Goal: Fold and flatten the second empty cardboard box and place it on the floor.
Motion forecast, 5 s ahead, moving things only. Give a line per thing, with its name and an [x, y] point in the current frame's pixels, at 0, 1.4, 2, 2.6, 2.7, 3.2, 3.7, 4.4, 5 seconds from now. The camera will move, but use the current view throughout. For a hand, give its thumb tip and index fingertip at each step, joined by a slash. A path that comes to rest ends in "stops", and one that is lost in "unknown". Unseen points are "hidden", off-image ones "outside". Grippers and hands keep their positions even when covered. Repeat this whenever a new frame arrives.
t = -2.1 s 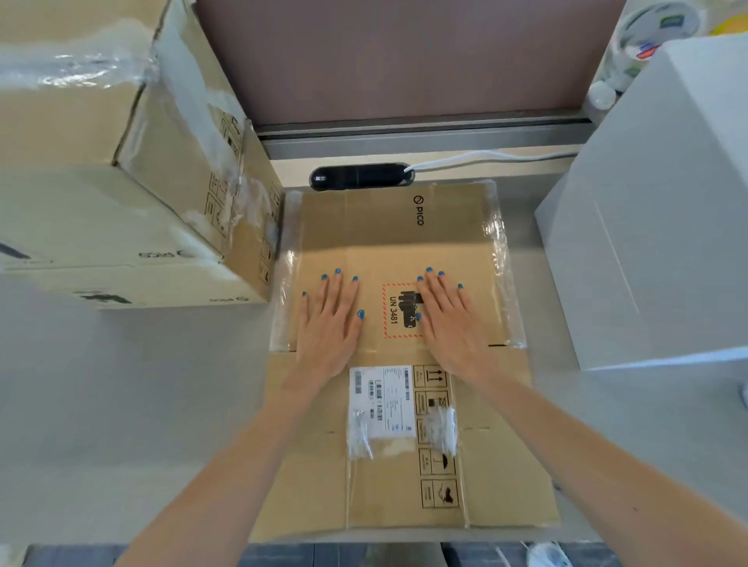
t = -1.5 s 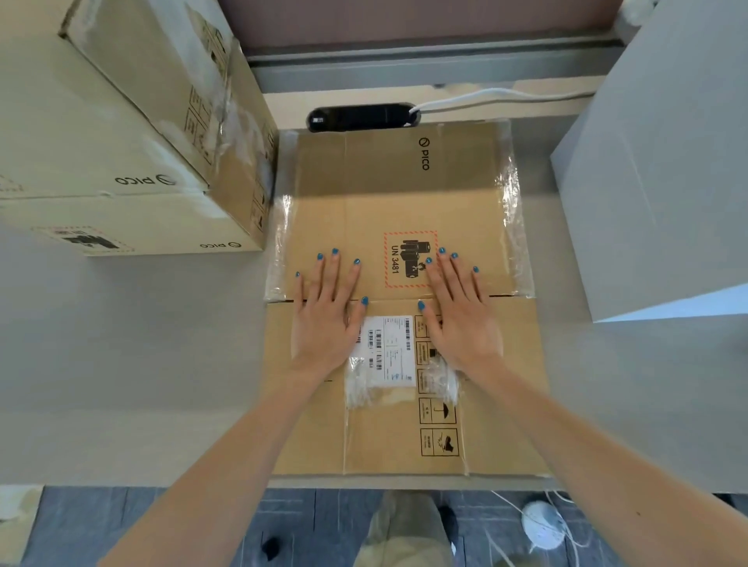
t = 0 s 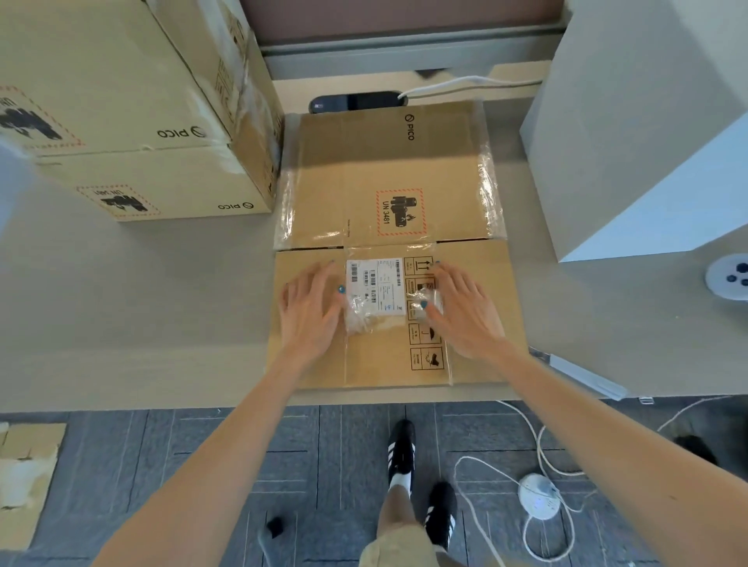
flattened cardboard box: [392, 243] [394, 259] [330, 453] outside outside outside outside outside outside
left hand: [337, 293]/[332, 265] [285, 248]/[266, 237] [138, 494]/[94, 498] outside outside outside outside outside outside
right hand: [427, 298]/[436, 266] [513, 253]/[526, 244] [497, 391]/[508, 376] [94, 415]/[112, 383] outside/[17, 358] outside outside outside outside

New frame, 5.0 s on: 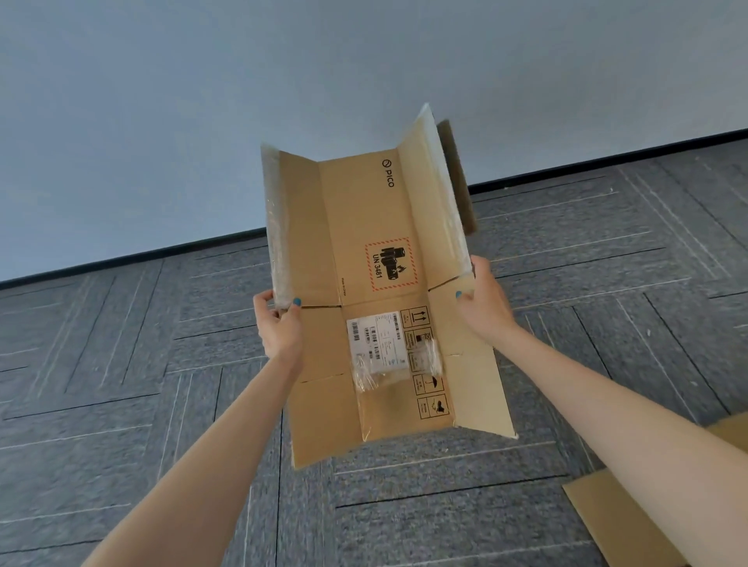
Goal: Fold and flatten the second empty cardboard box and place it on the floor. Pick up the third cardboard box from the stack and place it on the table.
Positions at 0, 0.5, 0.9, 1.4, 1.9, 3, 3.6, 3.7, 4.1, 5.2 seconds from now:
flattened cardboard box: [383, 297] [389, 293] [377, 287] [367, 287] [368, 292] [367, 284] stops
left hand: [295, 302]/[279, 294] [313, 305]/[304, 301] [306, 293]/[297, 289] [304, 282]/[294, 281] [312, 313]/[289, 300] [343, 370]/[340, 329] [346, 354]/[344, 339] [341, 361]/[340, 346] [294, 387]/[304, 367] unknown
right hand: [465, 293]/[465, 262] [432, 302]/[435, 275] [422, 291]/[424, 268] [422, 286]/[414, 266] [416, 313]/[426, 283] [390, 360]/[386, 323] [382, 354]/[382, 338] [379, 361]/[379, 343] [355, 407]/[364, 374] unknown

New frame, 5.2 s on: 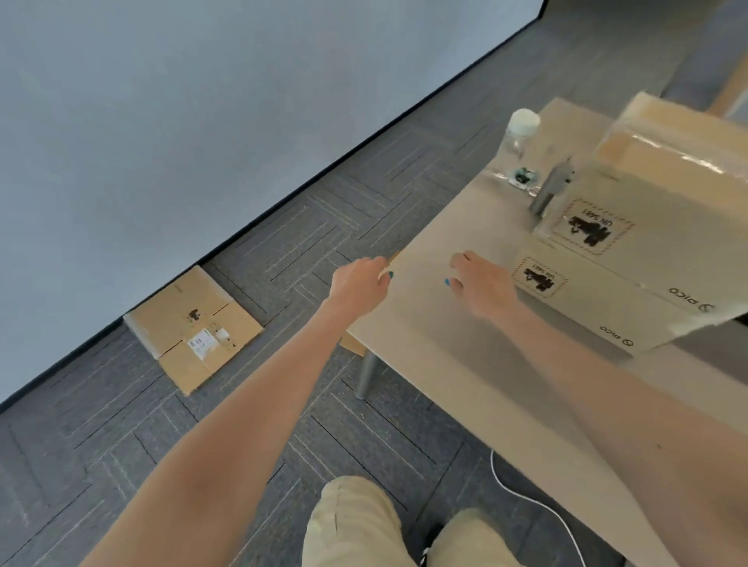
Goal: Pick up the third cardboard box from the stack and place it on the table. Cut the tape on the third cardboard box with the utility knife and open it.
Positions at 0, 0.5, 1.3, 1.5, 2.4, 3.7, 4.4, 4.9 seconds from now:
taped brown cardboard box: [666, 216] [666, 216] [684, 203] [689, 203] outside outside outside outside
left hand: [385, 268]/[385, 262] [626, 202]/[618, 187] [648, 162]/[617, 136] [645, 161]/[620, 137] outside outside outside outside
right hand: [451, 274]/[456, 264] [746, 238]/outside outside outside outside outside outside outside

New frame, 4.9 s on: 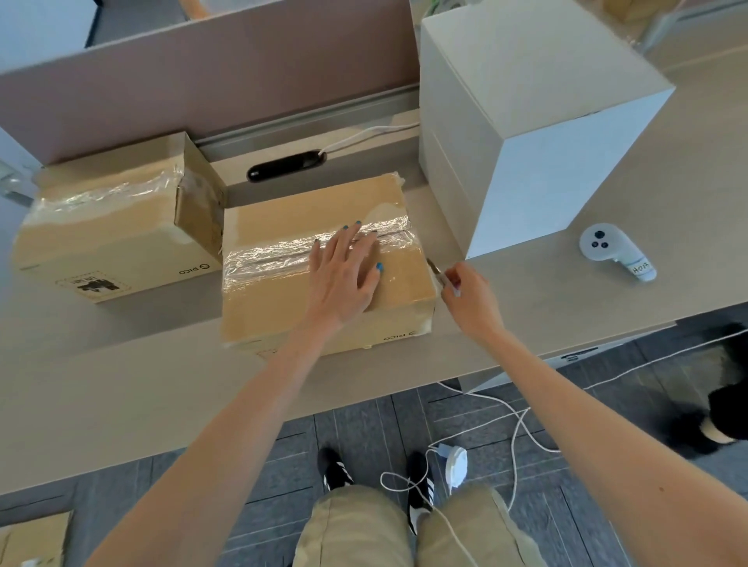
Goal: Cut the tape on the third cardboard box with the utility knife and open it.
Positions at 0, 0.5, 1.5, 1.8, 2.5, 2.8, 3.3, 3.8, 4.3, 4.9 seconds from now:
taped brown cardboard box: [325, 264] [326, 264] [324, 264] [325, 264] [322, 262] [321, 262] [330, 262] [326, 278] [302, 291] [301, 293]
white utility knife: [443, 277] [432, 232] [438, 237] [437, 254] [395, 241] [341, 242] [285, 211] [267, 169] [285, 173] [286, 174]
left hand: [373, 265]/[371, 236] [380, 261]/[367, 224] [380, 260]/[368, 225] [380, 260]/[369, 225] [307, 256]/[298, 231] [236, 284]/[205, 288] [227, 254]/[220, 259] [250, 207]/[249, 204] [264, 203]/[261, 200] [259, 202]/[260, 200]
right hand: [449, 285]/[447, 283] [439, 239]/[434, 238] [452, 239]/[443, 244] [453, 258]/[441, 263] [403, 238]/[397, 240] [349, 240]/[344, 232] [299, 212]/[293, 209] [282, 175]/[280, 173] [300, 170]/[297, 178] [301, 165]/[296, 178]

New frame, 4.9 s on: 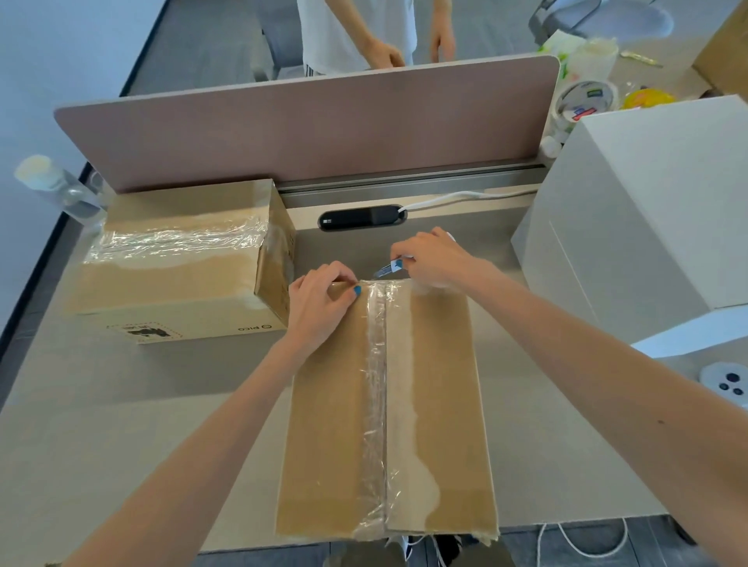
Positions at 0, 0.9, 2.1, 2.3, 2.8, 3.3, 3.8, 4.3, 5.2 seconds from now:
taped brown cardboard box: [386, 400] [380, 400] [377, 373] [384, 348] [395, 338] [393, 339] [393, 342] [392, 358] [403, 347]
white utility knife: [395, 267] [402, 261] [408, 249] [401, 243] [382, 238] [370, 253] [382, 323] [402, 425] [444, 497]
left hand: [353, 286]/[354, 283] [351, 289]/[351, 284] [350, 266]/[356, 263] [349, 244]/[353, 244] [344, 256]/[352, 239] [346, 320]/[348, 283] [347, 319]/[348, 282] [359, 383]/[353, 341] [381, 421]/[369, 373]
right hand: [407, 252]/[395, 262] [409, 251]/[401, 264] [417, 245]/[411, 249] [410, 239]/[406, 245] [404, 243]/[400, 251] [394, 262]/[389, 262] [402, 318]/[401, 318] [417, 395]/[415, 398] [447, 447]/[445, 446]

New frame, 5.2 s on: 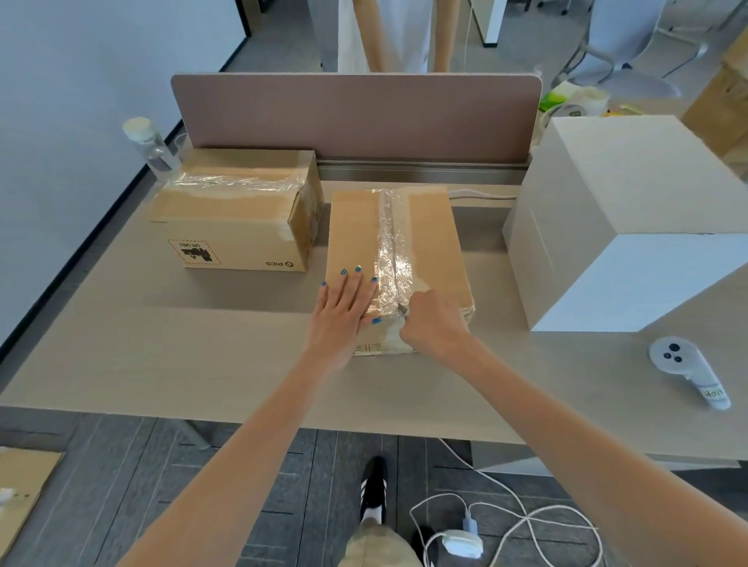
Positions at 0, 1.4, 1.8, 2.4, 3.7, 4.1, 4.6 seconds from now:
white utility knife: [403, 310] [455, 420] [477, 417] stops
left hand: [370, 316]/[366, 287] [377, 334]/[388, 307] [375, 309]/[385, 298] [398, 289]/[357, 258] [391, 284]/[389, 271] [309, 250]/[330, 226] [313, 283]/[299, 261]
right hand: [415, 319]/[414, 319] [479, 444]/[468, 416] [458, 391]/[463, 377] [443, 302]/[441, 297] [446, 301]/[439, 294] [418, 289]/[438, 282] [394, 295]/[428, 262]

